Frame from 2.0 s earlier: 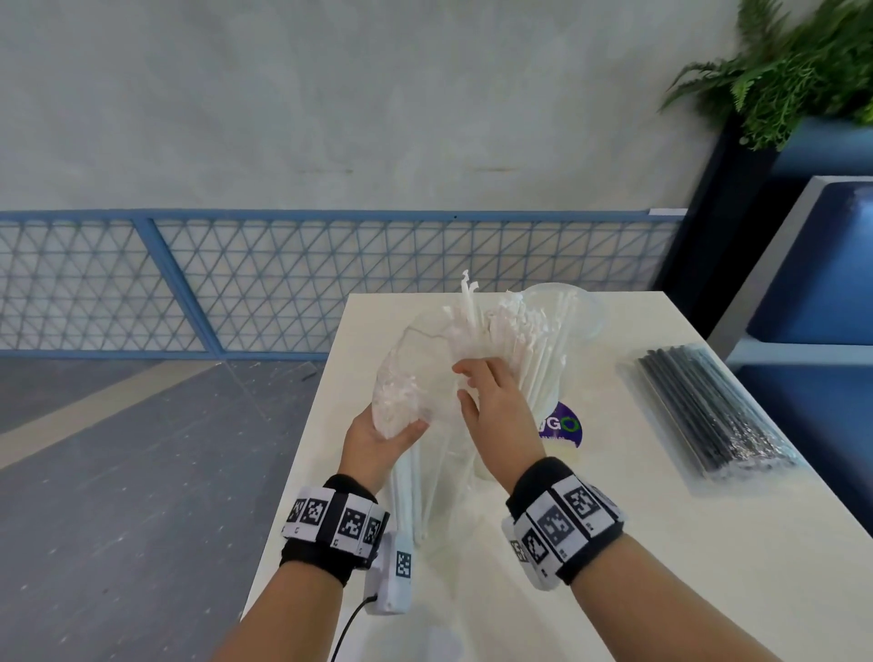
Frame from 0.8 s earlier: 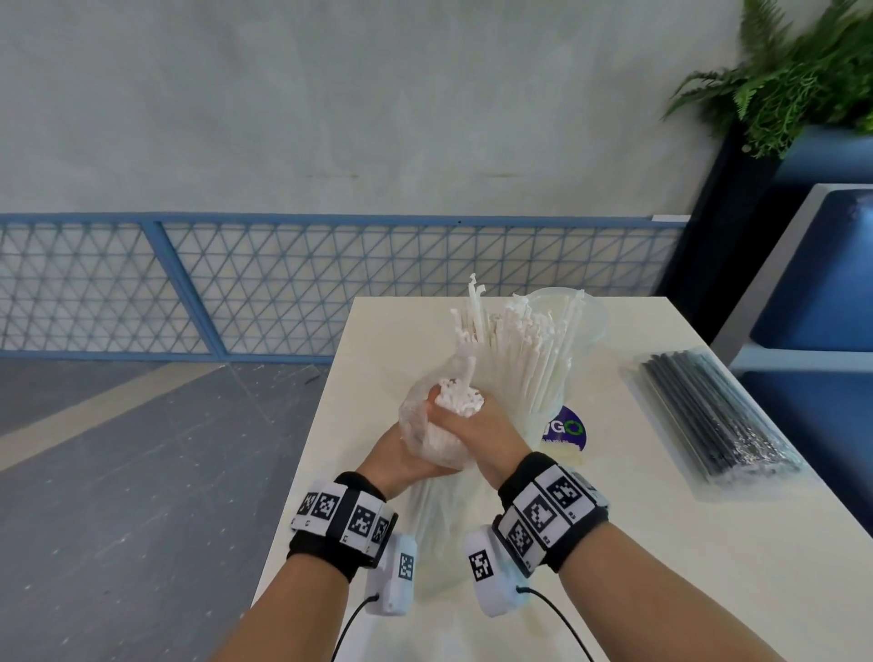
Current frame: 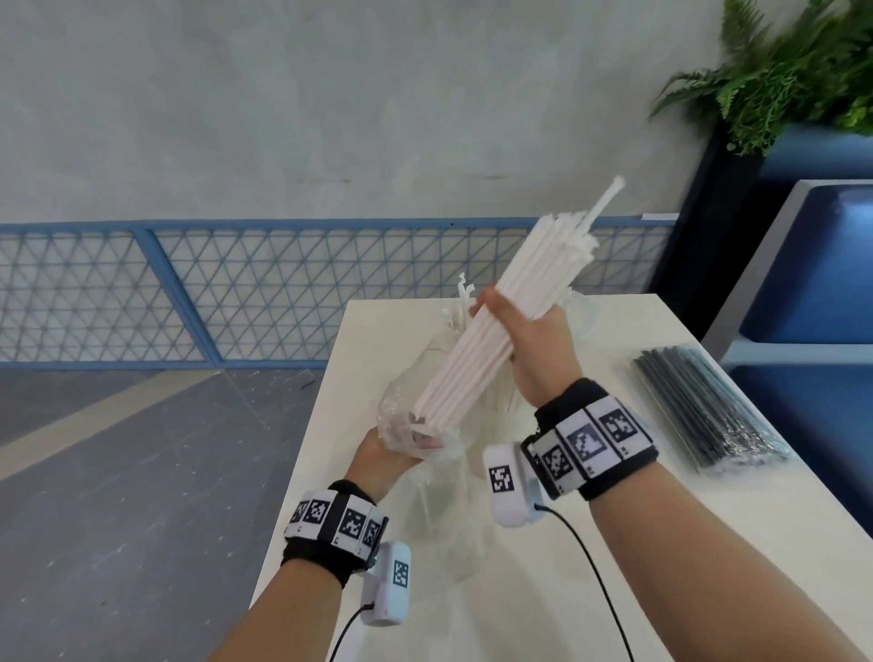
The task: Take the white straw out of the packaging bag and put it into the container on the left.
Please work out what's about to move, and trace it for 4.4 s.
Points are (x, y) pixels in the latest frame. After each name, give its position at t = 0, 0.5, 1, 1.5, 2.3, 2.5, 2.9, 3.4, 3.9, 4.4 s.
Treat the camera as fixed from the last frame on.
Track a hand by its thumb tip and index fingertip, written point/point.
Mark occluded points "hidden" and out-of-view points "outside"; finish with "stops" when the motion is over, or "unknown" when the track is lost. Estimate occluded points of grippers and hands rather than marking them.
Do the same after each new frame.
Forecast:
bunch of white wrapped straws: (502, 325) (506, 320) (488, 343) (488, 354) stops
clear plastic bag for white straws: (431, 464) (416, 458) (407, 441) (398, 475) (407, 528) (396, 523) (384, 541) (392, 540) (426, 535) (426, 535)
left hand: (417, 461)/(425, 437) (411, 448)/(402, 424) (408, 434)/(401, 415) (374, 449)/(378, 437) (338, 489)/(335, 510) (345, 504)/(340, 501) (383, 473)/(366, 497) (396, 493)/(403, 453) (403, 574)/(383, 505) (488, 426)/(430, 363)
right hand: (486, 294)/(482, 301) (485, 284)/(515, 257) (476, 316)/(497, 283) (506, 471)/(532, 449) (496, 496)/(497, 489) (458, 497)/(475, 456) (440, 575)/(442, 513) (454, 580)/(454, 522) (486, 606)/(489, 514) (514, 424)/(546, 416)

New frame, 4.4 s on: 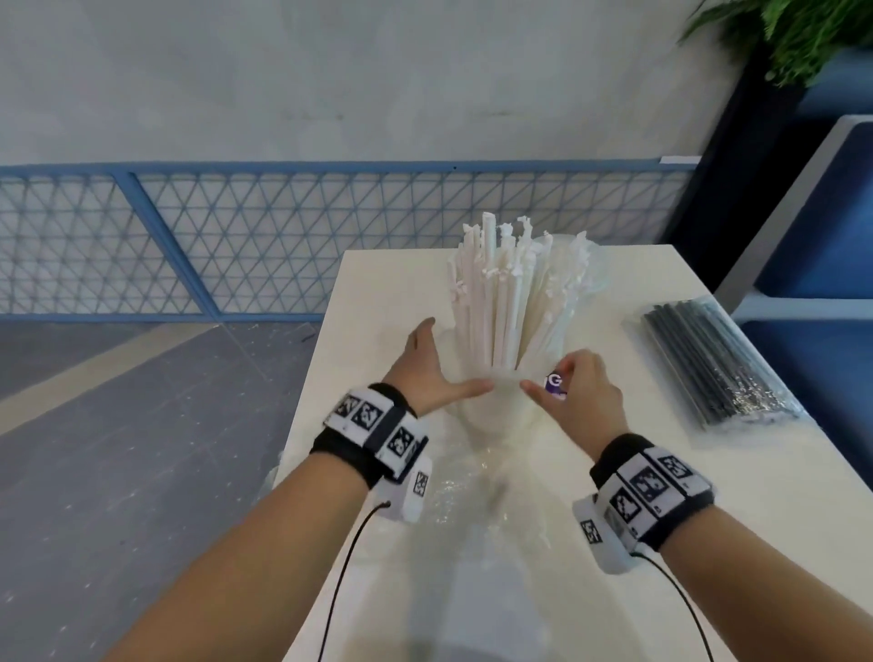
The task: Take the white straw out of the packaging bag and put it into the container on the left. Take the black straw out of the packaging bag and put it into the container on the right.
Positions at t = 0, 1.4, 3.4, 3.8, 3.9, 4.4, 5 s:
bunch of white wrapped straws: (491, 308) (501, 322) (498, 334) stops
clear plastic container: (570, 287) (570, 287) (582, 311) (604, 359) (609, 365) (639, 349) (639, 349)
left hand: (491, 384)/(431, 318) (505, 366)/(484, 298) unknown
right hand: (519, 382)/(553, 374) (497, 351)/(553, 258) (597, 313)/(596, 314) (635, 362)/(635, 357) (641, 368)/(639, 362) (730, 373)/(718, 367) (733, 384)/(765, 359)

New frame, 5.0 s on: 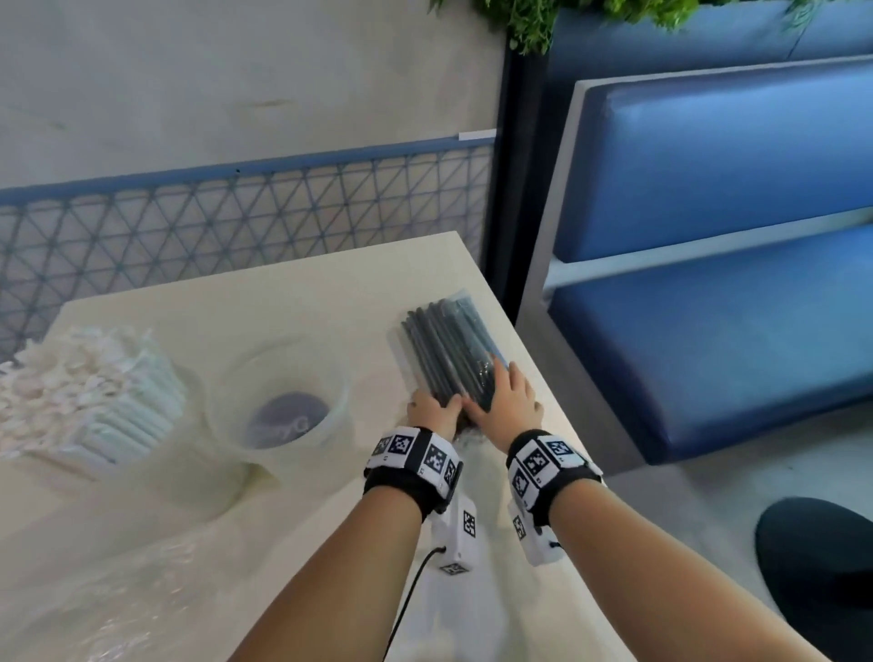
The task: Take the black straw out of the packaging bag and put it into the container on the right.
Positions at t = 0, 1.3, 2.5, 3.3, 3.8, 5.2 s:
clear bag of black straws: (453, 358) (416, 460) (273, 567) (293, 561) (151, 555) (117, 558)
left hand: (459, 394)/(429, 395) (402, 482)/(362, 433) (292, 546)/(233, 467) (318, 548)/(267, 466) (167, 553)/(113, 452) (151, 562)/(98, 481)
right hand: (462, 395)/(498, 357) (447, 484)/(436, 440) (319, 413)/(306, 428) (288, 361)/(285, 357) (126, 400)/(105, 333) (98, 465)/(85, 467)

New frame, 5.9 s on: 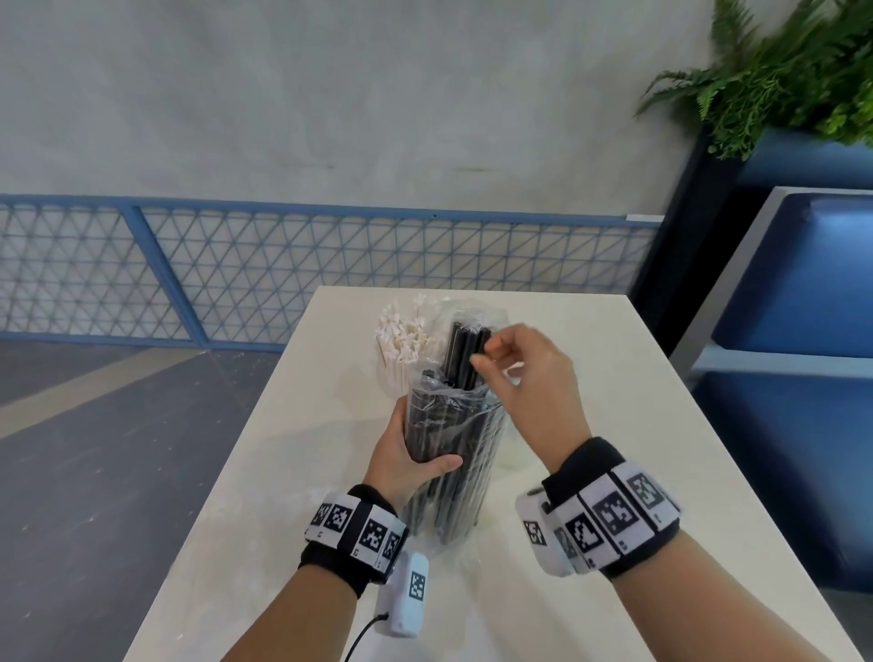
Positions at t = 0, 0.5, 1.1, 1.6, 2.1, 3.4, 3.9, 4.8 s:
clear bag of black straws: (452, 450) (451, 450) (451, 453) (455, 444) (452, 449) (446, 445) (450, 443) (430, 447)
bunch of black wrapped straws: (464, 375) (474, 383) (481, 362) (498, 347) (498, 333) (659, 301) (592, 316) (551, 372)
left hand: (466, 456)/(432, 394) (479, 467)/(441, 392) (468, 458)/(441, 404) (477, 427)/(450, 379) (468, 428)/(444, 384) (451, 418)/(433, 390) (452, 419)/(433, 388) (451, 442)/(415, 389)
right hand: (474, 354)/(487, 346) (449, 367)/(489, 349) (458, 323)/(482, 311) (478, 309)/(499, 303) (463, 337)/(478, 322) (637, 276)/(640, 289) (553, 320)/(580, 308) (465, 382)/(481, 367)

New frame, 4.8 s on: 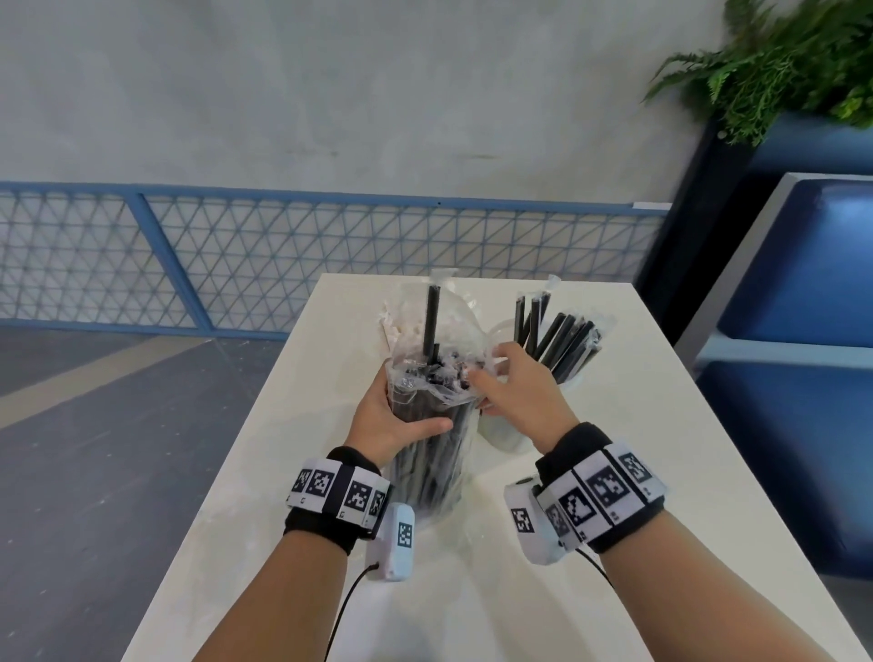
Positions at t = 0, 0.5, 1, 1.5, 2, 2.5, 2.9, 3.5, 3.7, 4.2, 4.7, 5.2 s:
bunch of black wrapped straws: hidden hidden hidden hidden hidden hidden (455, 411) (481, 382) (492, 366) (492, 367) (567, 319) (628, 295)
right hand: (468, 365)/(484, 351) (454, 384)/(450, 364) (455, 404)/(474, 341) (442, 417)/(462, 360) (443, 413)/(475, 372) (444, 415)/(471, 391) (434, 391)/(454, 383) (438, 361)/(490, 321) (462, 333)/(489, 314) (466, 338)/(484, 335) (548, 268)/(558, 269) (560, 288)/(565, 286)

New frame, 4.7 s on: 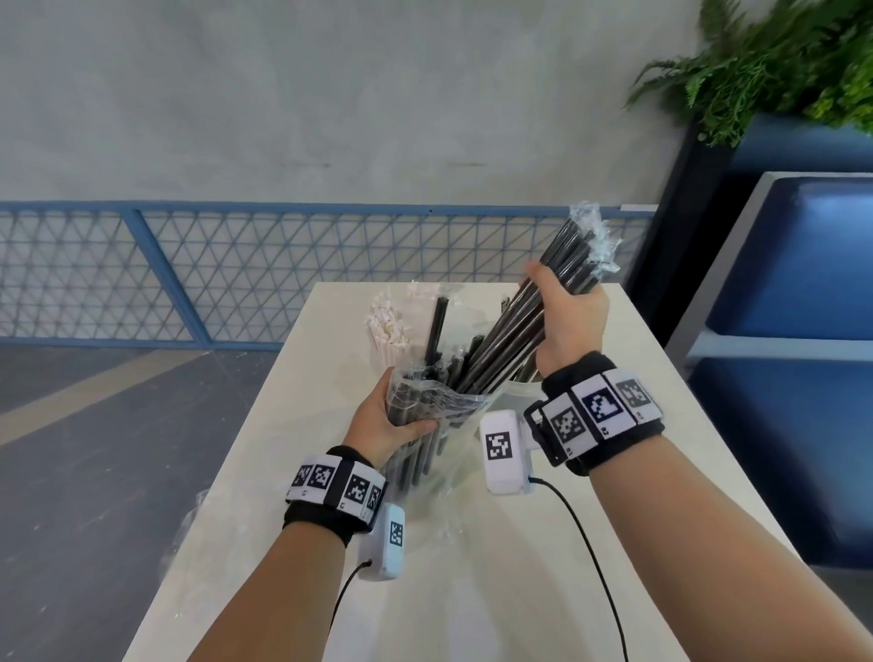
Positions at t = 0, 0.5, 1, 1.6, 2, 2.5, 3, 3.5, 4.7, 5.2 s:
clear bag of black straws: (426, 437) (428, 430) (429, 426) (431, 429) (423, 432) (417, 432) (416, 430) (416, 428) (415, 416) (417, 415)
bunch of black wrapped straws: (532, 311) (588, 288) (627, 228) (539, 344) stops
bunch of black wrapped straws: hidden hidden hidden hidden hidden hidden (440, 402) (463, 359) (596, 269) (511, 332)
left hand: (435, 426)/(406, 374) (437, 420)/(414, 366) (430, 418)/(412, 371) (431, 426)/(413, 376) (427, 422)/(412, 382) (426, 424)/(409, 376) (426, 427)/(413, 384) (417, 418)/(405, 386) (419, 409)/(409, 383) (419, 410)/(410, 384)
right hand: (525, 268)/(536, 268) (538, 286)/(543, 285) (573, 238)/(592, 234) (509, 291)/(550, 262) (432, 375)/(446, 335) (413, 406)/(427, 357) (412, 391)/(429, 375) (447, 318)/(461, 309) (613, 200)/(636, 204) (490, 297)/(504, 290)

